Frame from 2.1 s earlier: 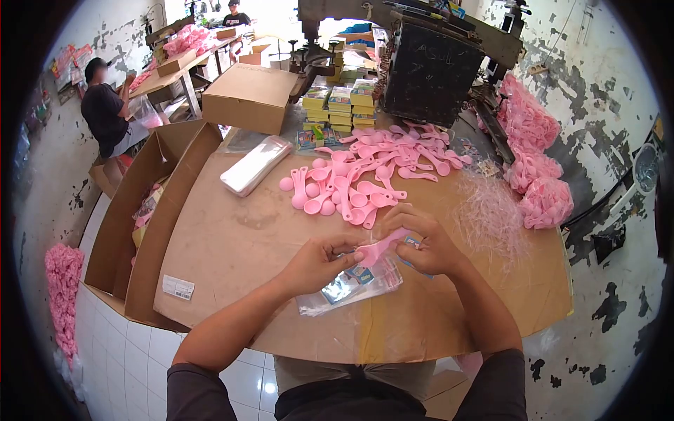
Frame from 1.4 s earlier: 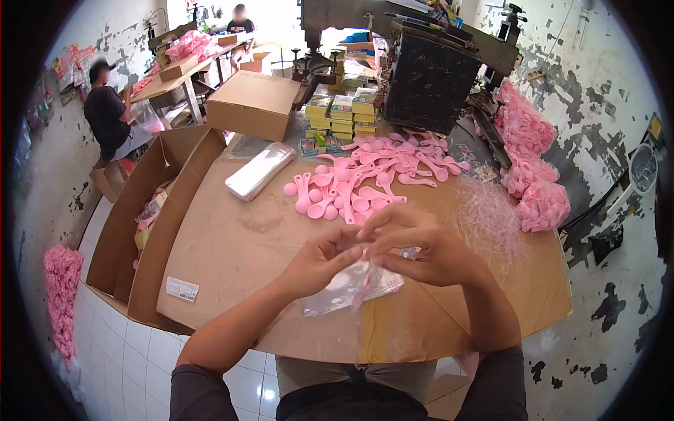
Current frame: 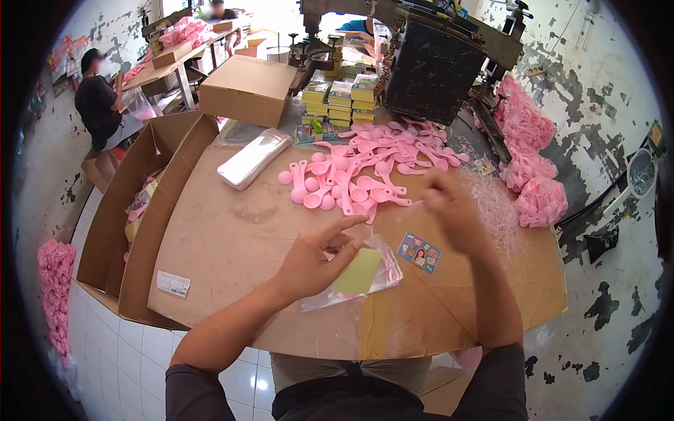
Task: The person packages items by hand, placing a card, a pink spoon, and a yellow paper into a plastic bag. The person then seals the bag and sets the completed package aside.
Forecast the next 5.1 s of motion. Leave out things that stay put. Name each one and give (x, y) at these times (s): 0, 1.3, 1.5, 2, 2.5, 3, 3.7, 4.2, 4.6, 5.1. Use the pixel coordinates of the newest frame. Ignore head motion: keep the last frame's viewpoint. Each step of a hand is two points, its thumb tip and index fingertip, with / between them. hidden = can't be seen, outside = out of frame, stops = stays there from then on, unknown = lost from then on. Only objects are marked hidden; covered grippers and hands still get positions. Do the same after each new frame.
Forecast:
blue picture card with yellow back: (358, 270) (369, 257) (371, 259) (370, 257) (366, 249) (249, 134) hidden hidden hidden hidden
clear plastic bag: (358, 267) (369, 257) (372, 260) (371, 258) (366, 253) (254, 135) hidden hidden hidden hidden
blue picture card with yellow back: (419, 253) (419, 253) (419, 253) (419, 253) (419, 253) (419, 253) (423, 244) (425, 243) (415, 241) (410, 238)
left hand: (359, 246)/(363, 216) (353, 234)/(361, 227) (353, 238)/(362, 232) (355, 237)/(363, 229) (347, 230)/(357, 221) (238, 159)/(246, 147) (356, 258)/(351, 244) (358, 253)/(358, 245) (355, 254)/(357, 247) (367, 250)/(368, 250)
right hand: (423, 198)/(424, 195) (389, 236)/(381, 230) (392, 234)/(384, 230) (390, 239)/(383, 231) (383, 253)/(375, 241) (415, 223)/(410, 210) (423, 248)/(426, 231) (424, 248)/(428, 230) (414, 246)/(410, 231) (410, 243)/(410, 222)

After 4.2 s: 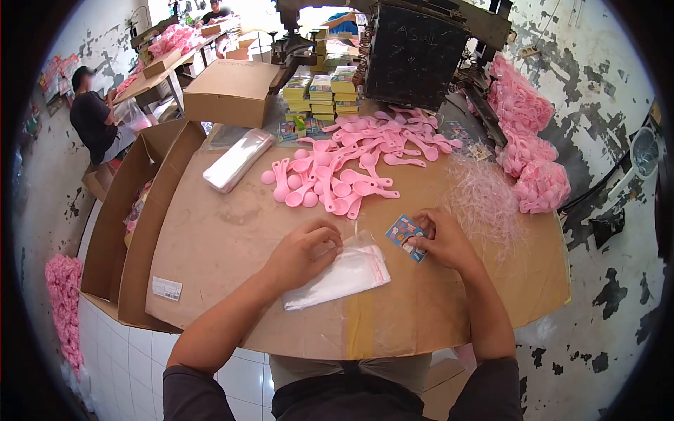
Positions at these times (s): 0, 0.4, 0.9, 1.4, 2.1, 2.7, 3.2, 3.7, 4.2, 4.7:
blue picture card with yellow back: (408, 238) (393, 237) (382, 235) (368, 260) (323, 264) (320, 259) (320, 274) (312, 288) (324, 262) (315, 278)
clear plastic bag: (337, 273) (335, 270) (332, 273) (336, 275) (325, 268) (321, 267) (324, 276) (323, 283) (343, 256) (335, 266)
pink plastic spoon: hidden hidden hidden (373, 191) (372, 190) (367, 224) (364, 240) (323, 278) (332, 239) hidden
left hand: (338, 251)/(337, 243) (336, 252)/(337, 245) (345, 248)/(348, 247) (352, 264)/(351, 257) (333, 235)/(339, 235) (332, 232)/(338, 229) (340, 243)/(347, 240) (333, 252)/(349, 252) (331, 252)/(344, 223) (321, 237)/(336, 225)
right hand: (412, 242)/(416, 222) (399, 241)/(394, 225) (392, 238)/(391, 216) (376, 253)/(373, 225) (382, 198)/(380, 186) (384, 224)/(375, 216) (380, 235)/(370, 227) (350, 264)/(339, 253) (350, 222)/(352, 216) (344, 219)/(341, 205)

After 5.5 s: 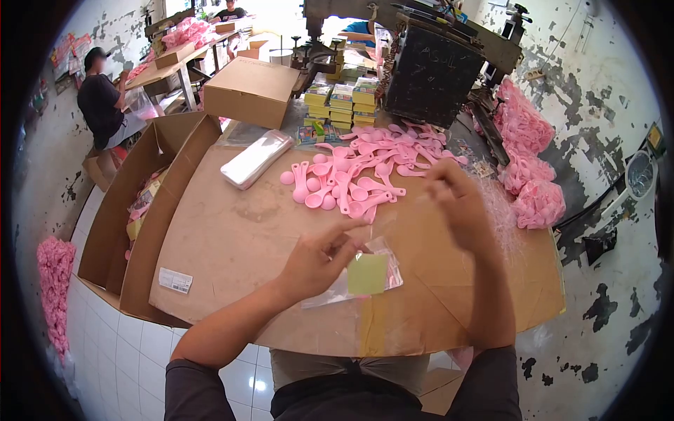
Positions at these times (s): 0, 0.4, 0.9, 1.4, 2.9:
blue picture card with yellow back: (368, 274) (363, 262) (364, 256) (369, 257) (290, 152)
clear plastic bag: (366, 269) (363, 260) (363, 259) (369, 259) (288, 156)
left hand: (358, 245)/(364, 224) (353, 234)/(356, 216) (352, 230)/(358, 219) (355, 236)/(364, 225) (272, 174)/(272, 159)
right hand: (431, 187)/(431, 185) (510, 208)/(506, 191) (376, 243)/(369, 226) (388, 236)/(381, 229) (404, 220)/(396, 212)

